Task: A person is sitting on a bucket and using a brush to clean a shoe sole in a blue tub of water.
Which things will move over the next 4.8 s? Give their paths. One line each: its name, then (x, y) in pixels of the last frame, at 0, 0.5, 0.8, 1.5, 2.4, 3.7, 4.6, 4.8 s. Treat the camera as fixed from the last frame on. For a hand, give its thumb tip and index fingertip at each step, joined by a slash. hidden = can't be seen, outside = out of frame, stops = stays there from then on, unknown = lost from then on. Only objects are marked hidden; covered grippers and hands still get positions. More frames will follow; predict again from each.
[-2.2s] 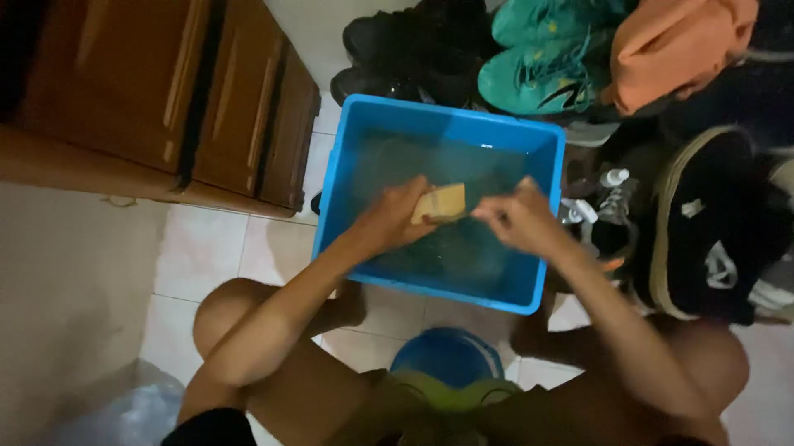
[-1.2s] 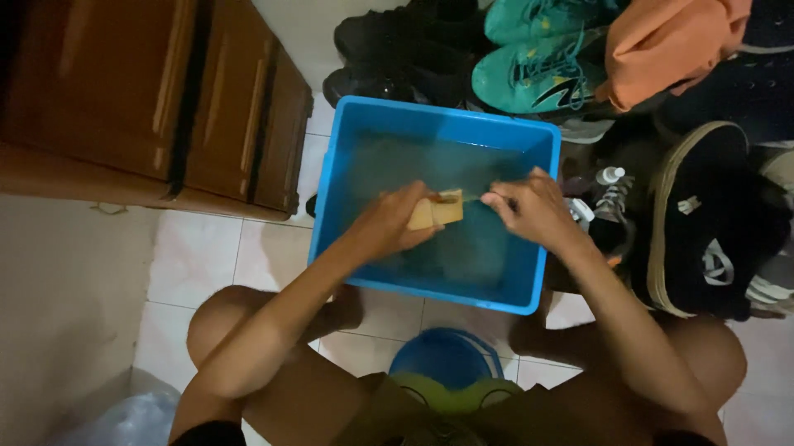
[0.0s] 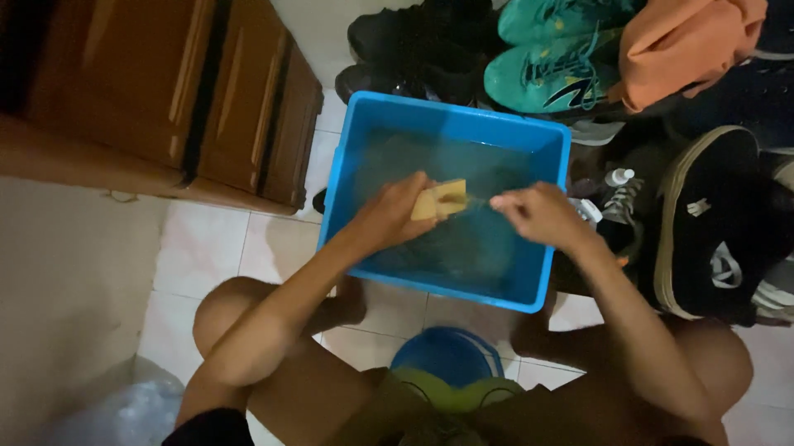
yellow wooden block brush: (439, 201) (442, 207) (447, 216) (459, 242) (451, 239) (441, 203) (434, 190) (424, 181)
toothbrush with red tip: (481, 201) (483, 202) (525, 184) (480, 189) (490, 167) (511, 192) (475, 190) (493, 193)
grey-white shoelace: (437, 203) (440, 209) (444, 217) (455, 239) (455, 231) (439, 201) (432, 187) (422, 181)
left hand: (441, 220)/(430, 189) (443, 229)/(432, 197) (445, 235)/(439, 196) (459, 266)/(450, 213) (452, 265)/(443, 209) (450, 220)/(433, 194) (445, 206)/(426, 184) (433, 200)/(409, 172)
right hand: (496, 204)/(496, 214) (497, 208)/(503, 217) (527, 190)/(529, 209) (464, 221)/(461, 225) (466, 203)/(463, 199) (489, 205)/(473, 220) (452, 211)/(452, 214) (495, 213)/(496, 201)

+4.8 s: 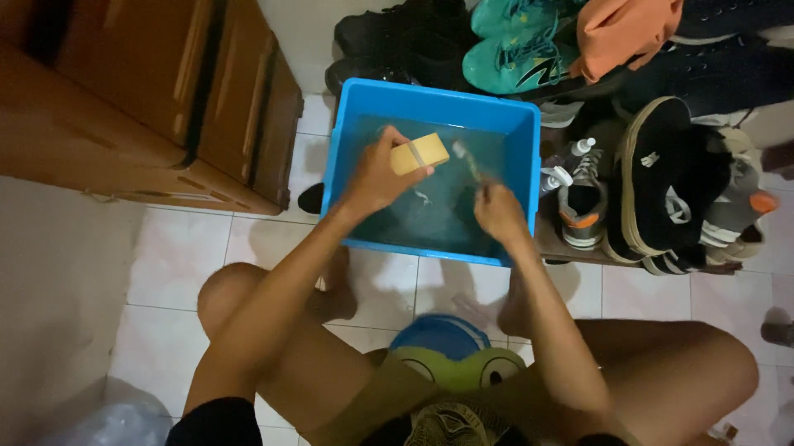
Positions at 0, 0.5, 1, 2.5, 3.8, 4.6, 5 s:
yellow wooden block brush: (419, 154) (426, 173) (435, 173) (434, 177) (439, 181) (451, 180) (455, 183)
toothbrush with red tip: (475, 172) (470, 178) (463, 181) (469, 167) (468, 173) (473, 180) (491, 171)
grey-white shoelace: (417, 154) (424, 173) (433, 172) (434, 177) (438, 181) (450, 179) (455, 184)
left hand: (429, 170)/(405, 148) (432, 186)/(418, 156) (440, 190)/(425, 164) (442, 194)/(431, 161) (446, 197)/(433, 171) (453, 199)/(444, 171) (458, 201)/(452, 174)
right hand: (479, 189)/(478, 180) (486, 195)/(479, 183) (470, 185)/(467, 187) (474, 165)/(475, 164) (470, 177)/(472, 171) (471, 188)/(472, 184) (493, 174)/(495, 171)

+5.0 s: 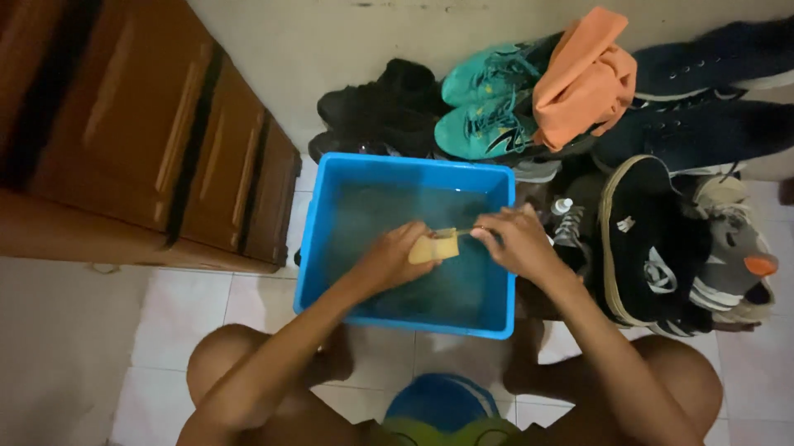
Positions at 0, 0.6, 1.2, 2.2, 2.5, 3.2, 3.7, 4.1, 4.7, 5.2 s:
yellow wooden block brush: (433, 247) (433, 236) (417, 235) (441, 257) (445, 262) (441, 262) (397, 224) (416, 233) stops
toothbrush with red tip: (471, 230) (457, 238) (461, 227) (452, 215) (456, 209) (458, 217) (462, 213) (449, 235) (459, 226) (455, 227)
grey-white shoelace: (433, 248) (434, 235) (418, 236) (439, 254) (446, 258) (442, 262) (398, 227) (416, 232) (422, 236) (421, 238)
left hand: (437, 265)/(429, 237) (437, 256)/(426, 226) (421, 253)/(409, 225) (444, 280)/(431, 230) (449, 286)/(445, 234) (445, 283)/(440, 248) (407, 244)/(393, 215) (423, 250)/(411, 223) stops
right hand: (472, 235)/(476, 230) (460, 241)/(463, 235) (469, 228)/(474, 229) (443, 239)/(442, 239) (449, 229)/(445, 232) (462, 226)/(456, 225) (480, 220)/(475, 219) (457, 234)/(456, 234) (470, 225)/(470, 225) (466, 224)/(469, 224)

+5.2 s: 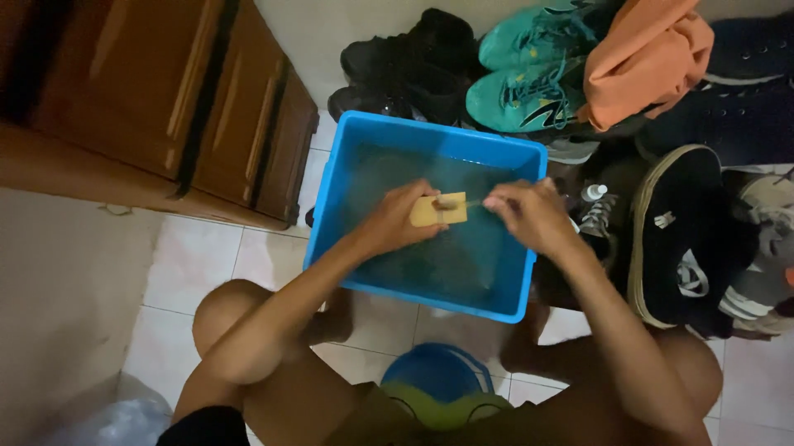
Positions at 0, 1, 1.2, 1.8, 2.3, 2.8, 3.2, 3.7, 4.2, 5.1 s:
yellow wooden block brush: (438, 209) (435, 226) (436, 227) (434, 218) (429, 208) (431, 209) (449, 220) (458, 231) (460, 241) (424, 190)
toothbrush with red tip: (475, 203) (476, 213) (481, 208) (460, 215) (462, 214) (464, 213) (479, 193) (480, 180) (484, 168) (489, 182)
grey-white shoelace: (438, 212) (435, 227) (436, 228) (436, 217) (430, 207) (432, 208) (450, 218) (459, 228) (461, 237) (424, 191)
left hand: (442, 229)/(432, 198) (434, 247)/(433, 214) (435, 246)/(434, 215) (437, 236)/(432, 204) (436, 226)/(427, 195) (436, 227)/(427, 196) (452, 244)/(446, 193) (459, 256)/(455, 202) (460, 264)/(467, 221) (429, 212)/(419, 184)
right hand: (487, 202)/(489, 202) (487, 212)/(489, 212) (486, 209)/(491, 210) (473, 216)/(475, 213) (477, 213)/(473, 213) (481, 210)/(476, 211) (464, 203)/(463, 206) (465, 206)/(461, 205) (466, 197)/(463, 196) (515, 200)/(503, 190)

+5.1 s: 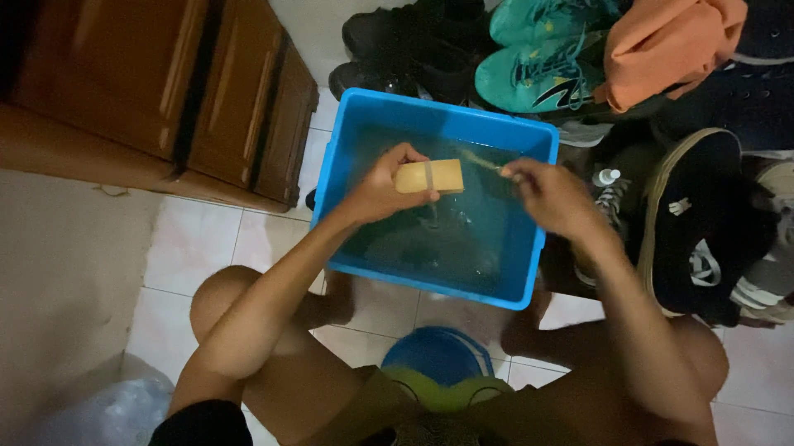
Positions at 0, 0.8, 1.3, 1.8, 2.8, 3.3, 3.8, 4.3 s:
yellow wooden block brush: (429, 176) (439, 189) (440, 194) stops
toothbrush with red tip: (496, 168) (465, 197) (464, 201) (460, 201) (464, 198) (465, 204) (466, 201) (465, 195)
grey-white shoelace: (429, 177) (439, 186) (440, 192) (442, 195) (440, 191) (438, 191) (443, 191) (446, 195)
left hand: (435, 199)/(424, 169) (444, 207)/(433, 177) (442, 214)/(435, 178) (445, 217)/(437, 181) (443, 213)/(435, 180) (439, 213)/(432, 181) (446, 214)/(438, 181) (448, 216)/(440, 183)
right hand: (523, 187)/(511, 177) (481, 199)/(485, 195) (476, 202)/(479, 196) (474, 199)/(478, 196) (479, 197)/(484, 193) (475, 203)/(482, 203) stops

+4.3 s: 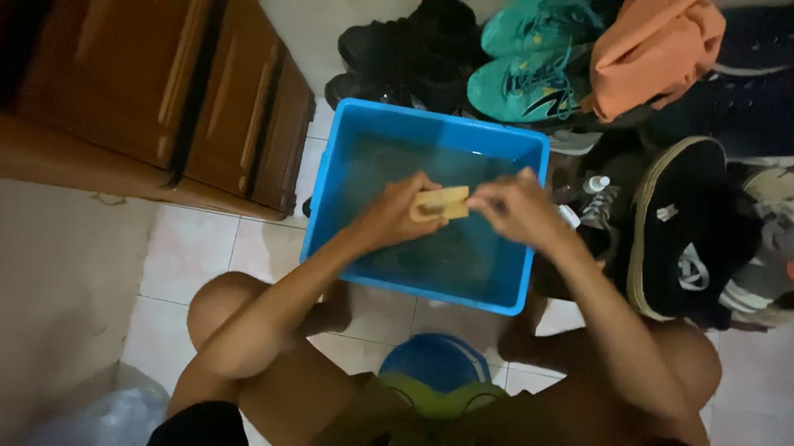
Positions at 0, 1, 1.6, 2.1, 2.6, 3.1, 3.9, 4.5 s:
yellow wooden block brush: (439, 204) (457, 229) (459, 234) (435, 196) (427, 193) (424, 186) (432, 189) (440, 198)
toothbrush with red tip: (460, 203) (480, 169) (488, 156) (489, 207) (472, 189) (473, 203) (484, 191) (482, 193)
grey-white shoelace: (442, 203) (460, 226) (461, 231) (436, 197) (428, 194) (427, 185) (437, 189) (440, 200)
left hand: (443, 223)/(436, 191) (456, 254)/(458, 204) (460, 257)/(466, 215) (441, 220)/(433, 183) (432, 214)/(422, 181) (423, 206)/(418, 178) (429, 212)/(425, 176) (444, 228)/(438, 185)
right hand: (471, 209)/(478, 209) (466, 199)/(460, 198) (466, 187)/(464, 187) (496, 227)/(496, 225) (499, 189)/(490, 186) (493, 201)/(487, 203) (501, 186)/(499, 190) (492, 189)/(503, 200)

